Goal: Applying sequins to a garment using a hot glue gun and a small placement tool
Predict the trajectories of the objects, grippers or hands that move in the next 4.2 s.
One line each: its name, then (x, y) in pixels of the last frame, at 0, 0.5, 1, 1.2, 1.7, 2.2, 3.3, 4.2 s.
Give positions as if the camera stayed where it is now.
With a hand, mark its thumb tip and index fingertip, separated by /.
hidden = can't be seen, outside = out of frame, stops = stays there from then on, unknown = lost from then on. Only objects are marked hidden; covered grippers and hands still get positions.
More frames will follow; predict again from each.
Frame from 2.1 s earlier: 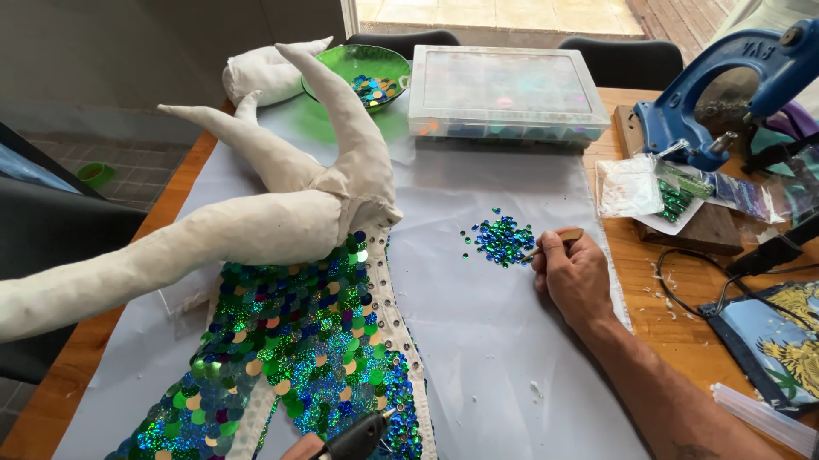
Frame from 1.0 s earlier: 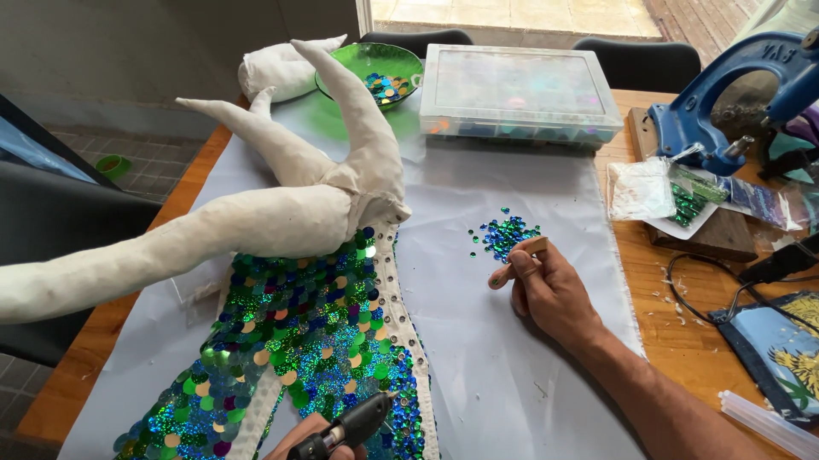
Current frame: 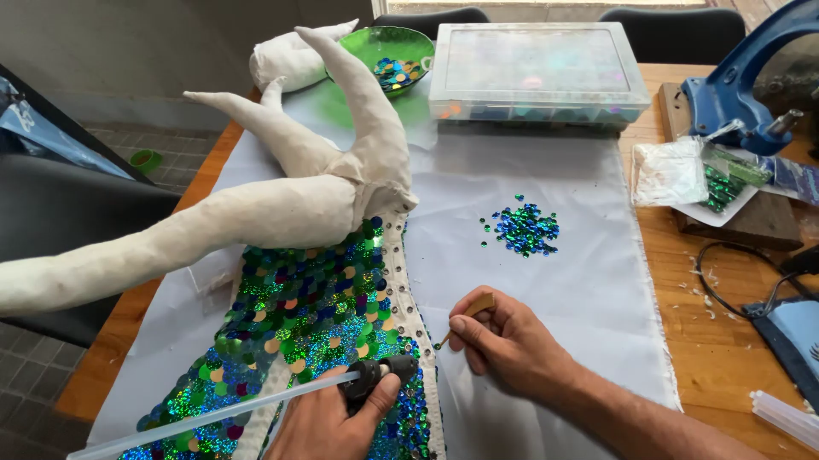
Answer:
small wooden-handled placement tool: (471, 312) (467, 316) (457, 333) (455, 333) (455, 333) (459, 329) (454, 338) (455, 337)
right hand: (452, 320)/(453, 326) (447, 326)/(448, 332) (436, 342)/(438, 348) (434, 345)/(436, 349) (433, 344)/(433, 348) (436, 339)/(438, 345) (433, 346)/(435, 348) (432, 347)/(435, 348)

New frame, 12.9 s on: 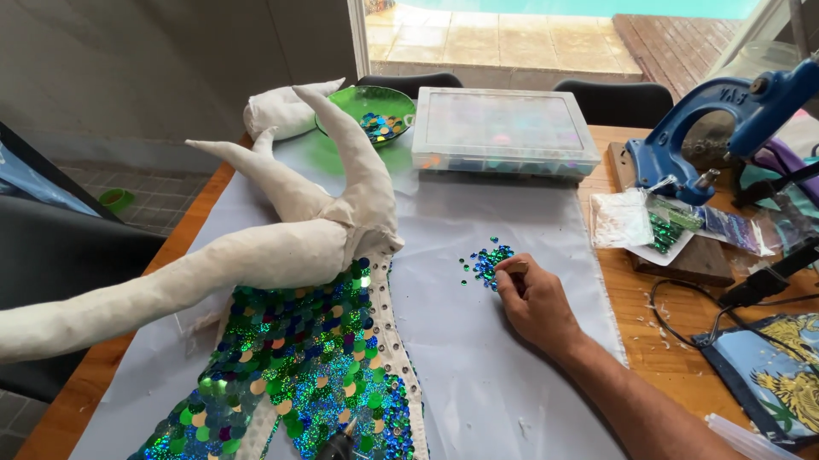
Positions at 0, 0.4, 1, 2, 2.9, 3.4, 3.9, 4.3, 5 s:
black hot glue gun: hidden (312, 432) (342, 383) (353, 382) (324, 411) (329, 408) (336, 413) (340, 415) (343, 408)
small wooden-handled placement tool: (513, 267) (516, 266) (494, 290) (481, 296) (416, 353) (461, 315) (498, 273) stops
right hand: (502, 276)/(497, 271) (506, 270)/(501, 269) (481, 293)/(477, 294) (468, 305)/(463, 302) (399, 363)/(391, 359) (444, 320)/(438, 318) (486, 274)/(483, 277) (478, 277)/(476, 277) (480, 276)/(475, 279)

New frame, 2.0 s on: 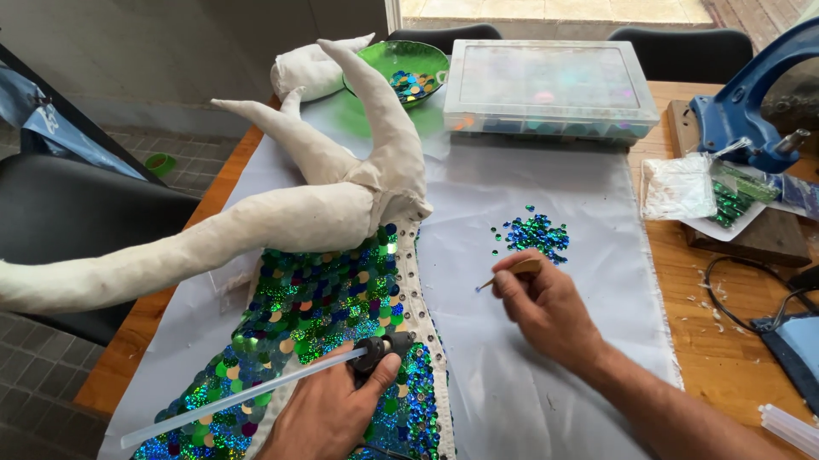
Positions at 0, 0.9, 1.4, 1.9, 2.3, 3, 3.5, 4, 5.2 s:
black hot glue gun: (379, 350) (350, 376) (356, 374) (362, 379) (366, 380) (369, 375) (385, 358) (387, 357) (369, 370)
small wooden-handled placement tool: (516, 270) (444, 325) (493, 288) (535, 246) (529, 246) (531, 247) (495, 294) (472, 316) (449, 330)
small green sequin: hidden hidden hidden (495, 252) (492, 253) (490, 254) (449, 308) (430, 330) hidden
left hand: (395, 349)/(373, 369) (360, 378)/(367, 382) (364, 382)/(370, 385) (374, 386)/(379, 394) (382, 385)/(375, 399) (385, 377)/(380, 393) (400, 356)/(373, 384) (402, 358)/(377, 388) (382, 369)/(378, 392)
right hand: (501, 278)/(496, 275) (427, 335)/(418, 330) (475, 293)/(468, 290) (522, 246)/(518, 249) (513, 249)/(510, 249) (515, 248)/(510, 251) (475, 299)/(470, 299) (453, 323)/(446, 322) (435, 337)/(428, 335)

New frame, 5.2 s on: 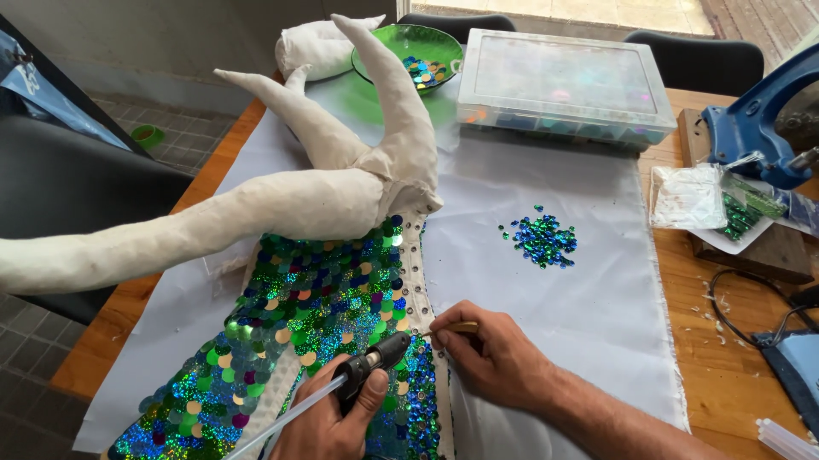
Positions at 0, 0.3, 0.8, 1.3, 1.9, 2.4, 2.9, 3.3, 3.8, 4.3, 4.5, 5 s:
black hot glue gun: (370, 364) (370, 363) (363, 364) (365, 366) (377, 357) (390, 355) (395, 352) (378, 357) (375, 361) (385, 357) (374, 360) (365, 371)
small wooden-handled placement tool: (456, 327) (460, 323) (563, 252) (566, 247) (547, 259) (509, 290) (480, 315) (465, 323) (467, 318) (478, 317) (495, 301) (557, 247)
small blue sequin: hidden hidden hidden hidden (503, 270) (465, 306) (439, 332) hidden hidden hidden hidden hidden
left hand: (385, 364)/(378, 387) (384, 366)/(379, 384) (380, 370)/(374, 385) (382, 373)/(374, 383) (395, 358)/(382, 375) (407, 354)/(383, 384) (411, 354)/(380, 386) (395, 358)/(383, 368) (392, 364)/(379, 387) (397, 361)/(395, 386) (389, 363)/(379, 388) (375, 380)/(389, 374)
right hand: (442, 334)/(434, 332) (444, 331)/(434, 330) (548, 251)/(542, 253) (554, 244)/(546, 253) (532, 255)/(528, 262) (491, 293)/(485, 296) (461, 322)/(455, 322) (446, 330)/(439, 329) (449, 326)/(440, 325) (462, 323)/(448, 322) (508, 294)/(497, 295) (541, 246)/(536, 245)

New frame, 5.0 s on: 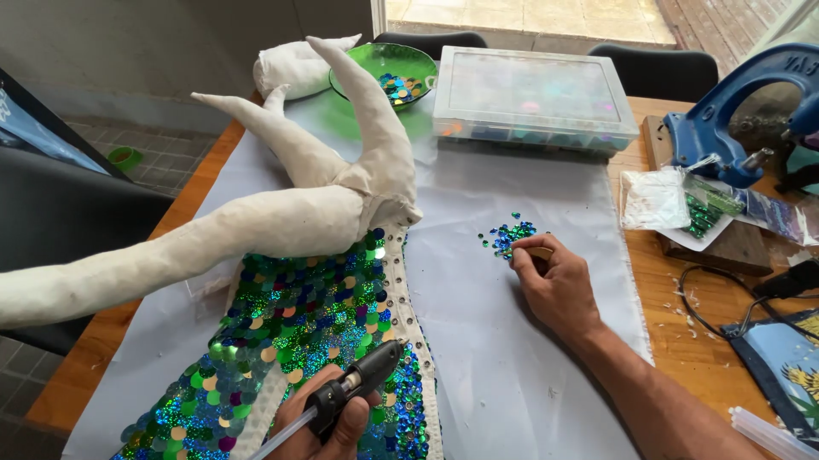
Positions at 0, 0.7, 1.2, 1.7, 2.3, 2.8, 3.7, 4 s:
black hot glue gun: (351, 383) (353, 371) (369, 356) (379, 354) (359, 359) (353, 364) (339, 364) (335, 357)
small wooden-handled placement tool: (532, 252) (537, 249) (472, 309) (464, 320) (446, 330) (443, 330) (533, 249) (527, 254)
left hand: (361, 391)/(376, 384) (368, 371)/(366, 370) (389, 355)/(365, 384) (397, 351)/(371, 379) (372, 358)/(360, 369) (365, 365)/(358, 365) (353, 366)/(351, 363) (350, 356)/(353, 375)
right hand: (518, 251)/(513, 251) (519, 248)/(512, 252) (456, 315)/(447, 314) (444, 326)/(437, 327) (428, 338)/(419, 334) (426, 337)/(417, 333) (519, 249)/(514, 249) (509, 255)/(502, 257)

